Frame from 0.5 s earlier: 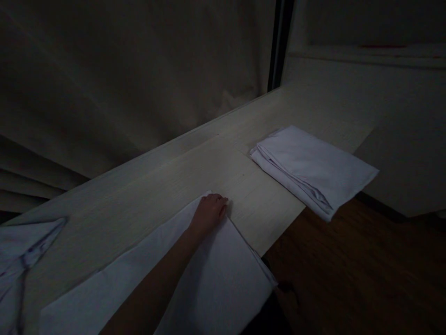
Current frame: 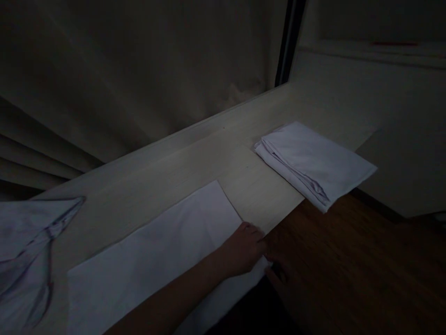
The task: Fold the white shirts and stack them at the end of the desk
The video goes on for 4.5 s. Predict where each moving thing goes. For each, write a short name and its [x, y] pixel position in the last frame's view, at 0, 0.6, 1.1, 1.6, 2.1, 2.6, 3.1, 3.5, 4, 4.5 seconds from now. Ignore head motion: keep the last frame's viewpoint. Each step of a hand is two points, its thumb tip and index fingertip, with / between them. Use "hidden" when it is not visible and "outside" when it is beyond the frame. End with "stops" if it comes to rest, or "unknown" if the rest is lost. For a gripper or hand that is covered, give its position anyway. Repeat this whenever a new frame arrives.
white shirt: [171, 261] [165, 283] [165, 281] [178, 290] [174, 301] [172, 309] [174, 306] [172, 310] [175, 306] [174, 284]
left hand: [262, 252]/[261, 254] [260, 252]/[259, 251] [261, 248]/[258, 245] outside outside outside outside outside outside [169, 252]/[159, 239]
right hand: [268, 269]/[266, 259] [272, 269]/[270, 266] [269, 266]/[268, 264] [274, 265]/[276, 260] [274, 265]/[278, 258] [264, 259]/[267, 262] [260, 249]/[261, 246] [254, 248]/[257, 247] stops

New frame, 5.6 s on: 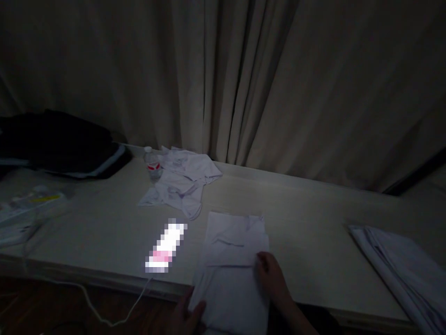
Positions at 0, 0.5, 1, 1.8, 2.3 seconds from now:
right hand: [256, 264]/[255, 256] [257, 241]/[258, 242] [237, 208]/[236, 210] [229, 293]/[228, 272] [204, 329]/[202, 314]

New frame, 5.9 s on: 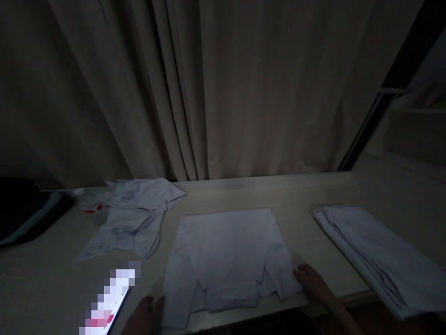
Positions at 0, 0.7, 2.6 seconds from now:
white shirt: [229, 258] [231, 264] [198, 276]
right hand: [296, 270]/[298, 271] [298, 275]/[295, 276] [227, 273]/[227, 268]

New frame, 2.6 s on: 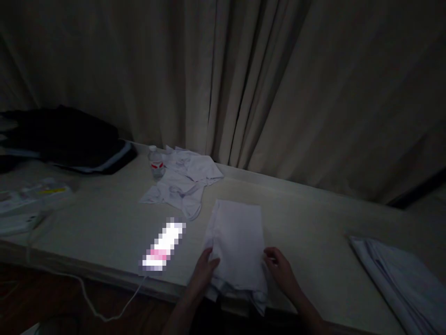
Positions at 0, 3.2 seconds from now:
white shirt: [237, 249] [266, 256]
left hand: [219, 256]/[216, 246] [223, 268]/[212, 264]
right hand: [265, 258]/[263, 253] [316, 301]/[307, 292]

